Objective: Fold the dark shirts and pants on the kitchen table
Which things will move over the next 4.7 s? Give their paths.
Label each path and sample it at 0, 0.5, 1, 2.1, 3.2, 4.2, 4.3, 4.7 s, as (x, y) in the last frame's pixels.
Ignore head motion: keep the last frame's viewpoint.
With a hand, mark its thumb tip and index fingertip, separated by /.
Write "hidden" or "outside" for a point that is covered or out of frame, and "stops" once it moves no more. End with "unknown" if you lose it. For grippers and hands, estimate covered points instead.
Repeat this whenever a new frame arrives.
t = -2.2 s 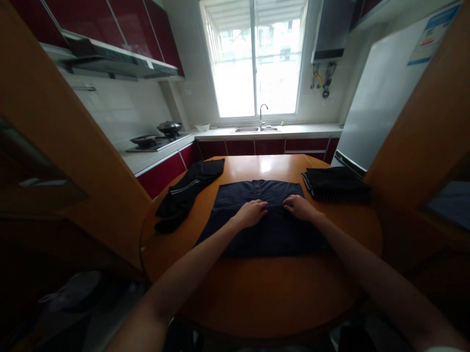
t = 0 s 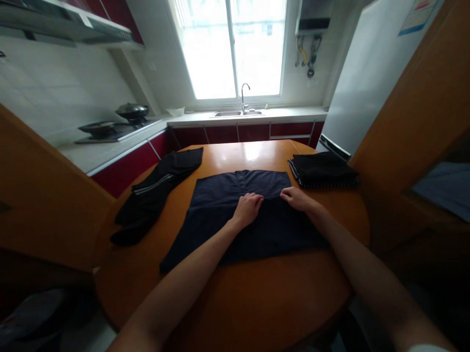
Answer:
left hand: (262, 199)/(264, 200) (269, 213)/(274, 202) (266, 210)/(266, 199) (195, 207)/(196, 210) (197, 208)/(195, 209) (193, 269)/(200, 240) (180, 270)/(192, 246) (161, 275)/(183, 262)
right hand: (280, 196)/(280, 201) (271, 209)/(265, 196) (268, 209)/(267, 196) (275, 202)/(274, 196) (290, 196)/(289, 197) (304, 247)/(293, 229) (314, 244)/(299, 233) (331, 253)/(308, 245)

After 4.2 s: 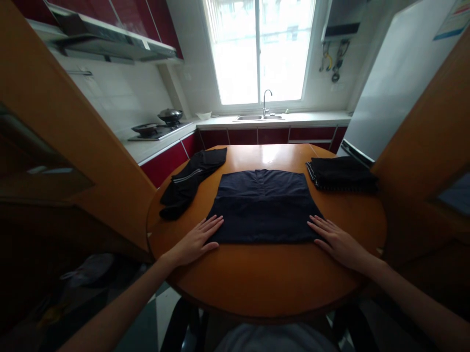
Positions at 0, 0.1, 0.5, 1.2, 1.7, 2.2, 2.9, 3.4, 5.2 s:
navy blue garment: (264, 207) (263, 207) (265, 210) (264, 218) (263, 221) (263, 218) (264, 214) (263, 214) (261, 217)
left hand: (219, 243)/(225, 221) (209, 242)/(219, 225) (196, 242)/(212, 236) (223, 183)/(222, 178) (232, 179)/(233, 175) (227, 204)/(223, 207) (227, 202)/(226, 204) (239, 225)/(243, 207) (219, 196)/(218, 198)
right hand: (315, 240)/(306, 223) (326, 238)/(312, 227) (342, 248)/(320, 238) (300, 183)/(296, 179) (287, 184)/(285, 180) (298, 204)/(302, 207) (299, 201)/(301, 203) (288, 224)/(284, 207) (300, 188)/(302, 189)

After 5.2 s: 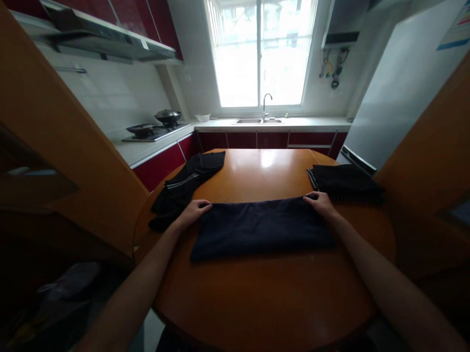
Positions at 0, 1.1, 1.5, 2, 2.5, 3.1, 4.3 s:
left hand: (216, 205)/(215, 206) (236, 219)/(232, 206) (238, 214)/(236, 202) (237, 252)/(239, 227) (203, 256)/(220, 249) (192, 214)/(195, 210) (243, 209)/(237, 198)
right hand: (302, 197)/(305, 198) (290, 212)/(293, 200) (294, 211)/(295, 198) (297, 244)/(292, 222) (333, 242)/(314, 233) (342, 210)/(337, 209) (275, 206)/(279, 195)

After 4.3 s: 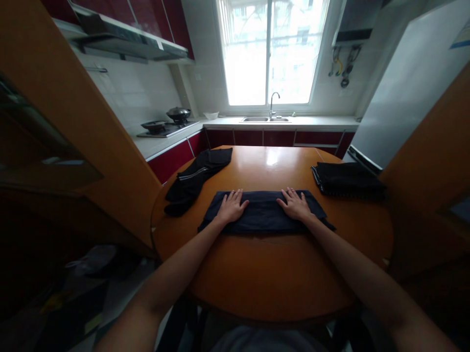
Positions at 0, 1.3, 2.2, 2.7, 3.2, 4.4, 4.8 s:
navy blue garment: (264, 212) (263, 213) (266, 212) (267, 211) (267, 207) (246, 211) (246, 211)
left hand: (248, 201)/(243, 191) (272, 212)/(270, 198) (270, 207)/(273, 202) (267, 207)/(265, 194) (269, 195)/(268, 187) (231, 202)/(232, 195) (224, 196)/(223, 187)
right hand: (279, 200)/(283, 190) (277, 205)/(280, 193) (308, 199)/(313, 201) (311, 198)/(312, 196) (281, 171)/(284, 169) (259, 187)/(258, 190) (260, 188)/(260, 190)

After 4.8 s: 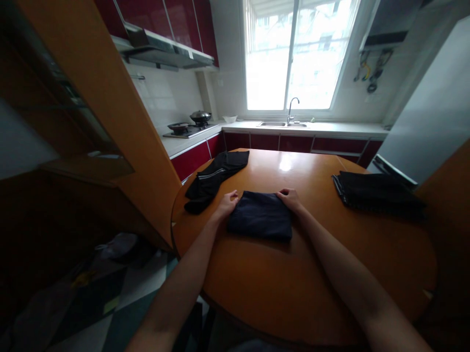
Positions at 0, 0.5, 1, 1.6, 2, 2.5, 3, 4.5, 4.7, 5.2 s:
left hand: (241, 197)/(239, 189) (267, 208)/(264, 196) (259, 202)/(253, 192) (258, 202)/(257, 192) (258, 200)/(252, 188) (276, 214)/(275, 200) (255, 200)/(251, 191) (281, 213)/(278, 199) (270, 208)/(270, 196) (251, 197)/(247, 191)
right hand: (276, 192)/(276, 195) (276, 192)/(275, 194) (292, 194)/(289, 190) (280, 237)/(273, 211) (282, 238)/(273, 219) (278, 205)/(271, 195) (291, 193)/(287, 190) (286, 194)/(282, 188) (278, 202)/(274, 195) (289, 196)/(287, 194)

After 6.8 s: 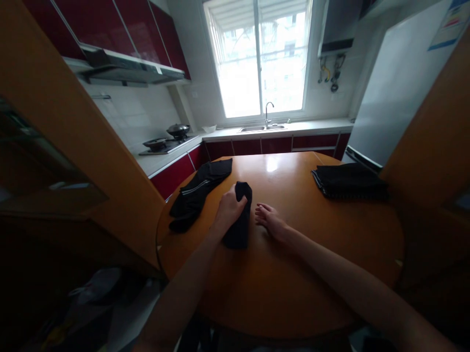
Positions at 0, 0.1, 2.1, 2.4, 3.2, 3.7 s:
navy blue garment: (239, 216) (247, 206) (346, 174) (343, 177) (351, 172) (351, 172)
left hand: (245, 195)/(241, 186) (252, 184)/(251, 179) (330, 159)/(324, 156) (342, 166)/(341, 163) (305, 186)/(303, 180) (270, 210)/(272, 202)
right hand: (257, 207)/(255, 206) (262, 199)/(254, 201) (356, 161)/(360, 158) (342, 163)/(340, 159) (316, 180)/(309, 169) (272, 205)/(272, 198)

